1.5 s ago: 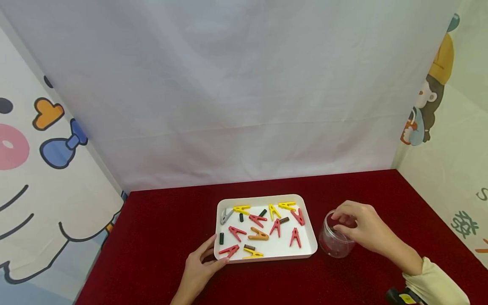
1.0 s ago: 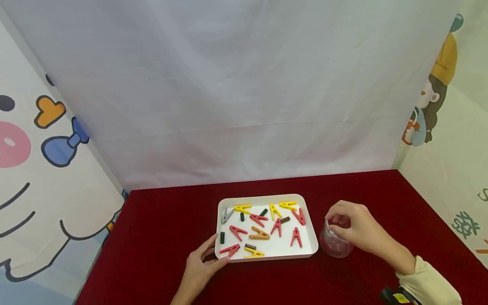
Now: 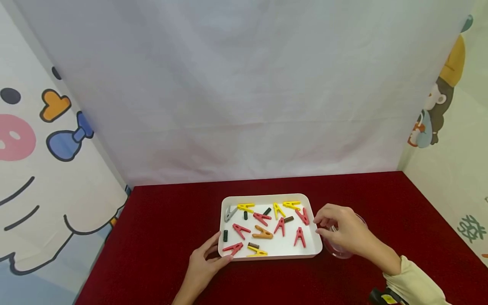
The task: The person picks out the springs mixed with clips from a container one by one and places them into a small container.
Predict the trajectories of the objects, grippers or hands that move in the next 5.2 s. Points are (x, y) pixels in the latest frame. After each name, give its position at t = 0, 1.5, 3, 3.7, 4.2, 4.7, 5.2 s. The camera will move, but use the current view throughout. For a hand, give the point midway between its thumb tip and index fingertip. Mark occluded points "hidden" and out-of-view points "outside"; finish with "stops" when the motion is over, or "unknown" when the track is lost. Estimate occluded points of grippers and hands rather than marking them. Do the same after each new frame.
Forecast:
right hand: (308, 224) (285, 229) (264, 237) (258, 237) (253, 239) stops

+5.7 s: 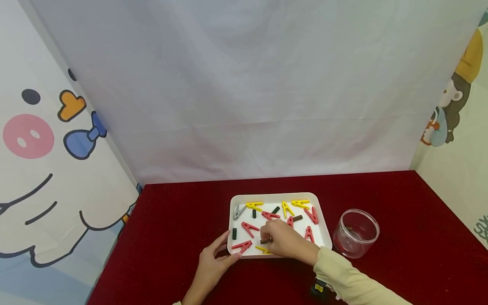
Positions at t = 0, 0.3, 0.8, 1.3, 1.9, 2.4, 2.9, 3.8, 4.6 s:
brown coil spring: (265, 241) (270, 241) (275, 241) (280, 240) (286, 239) (292, 237) (297, 235) (309, 230) (323, 227)
right hand: (264, 238) (269, 237) (274, 236) (278, 236) (283, 234) (288, 234) (293, 232) (304, 228) (317, 224)

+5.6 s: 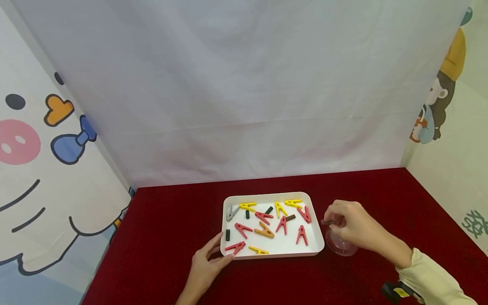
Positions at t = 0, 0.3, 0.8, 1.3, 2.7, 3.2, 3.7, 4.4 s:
brown coil spring: (327, 222) (330, 221) (337, 221) (341, 222) (345, 225) stops
right hand: (321, 221) (324, 220) (329, 219) (334, 219) (339, 220) (340, 221) (336, 219) (319, 213)

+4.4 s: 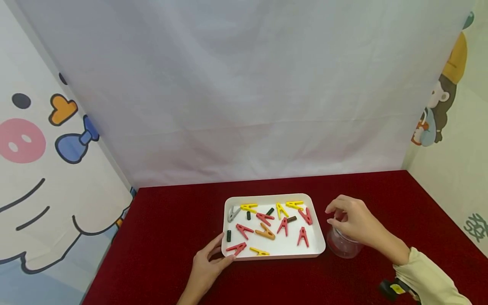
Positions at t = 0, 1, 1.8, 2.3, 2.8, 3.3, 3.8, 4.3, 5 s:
right hand: (320, 215) (302, 211) (290, 213) (287, 215) (286, 216) (286, 218) (286, 219) stops

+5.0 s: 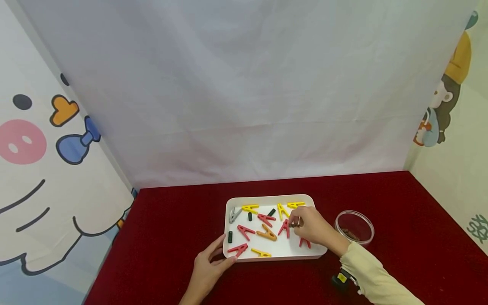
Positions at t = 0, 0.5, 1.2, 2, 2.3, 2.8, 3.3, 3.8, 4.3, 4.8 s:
brown coil spring: (294, 225) (297, 230) (302, 232) (311, 229) (314, 228) (321, 227) (328, 224) (336, 223) (344, 223) (347, 225)
right hand: (287, 223) (292, 228) (296, 230) (304, 227) (307, 225) (314, 224) (321, 222) (328, 220) (334, 220) (340, 221)

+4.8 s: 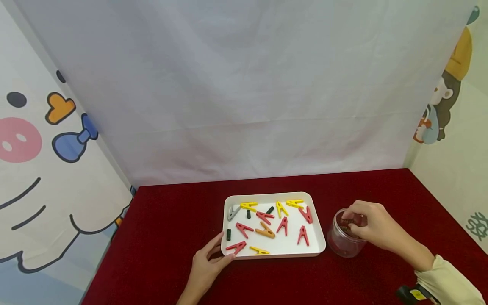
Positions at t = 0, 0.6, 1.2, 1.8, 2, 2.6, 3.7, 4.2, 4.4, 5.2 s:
right hand: (338, 219) (341, 220) (333, 216) (319, 212) (314, 210) (300, 207) (279, 204) (275, 202) (272, 202) (263, 206)

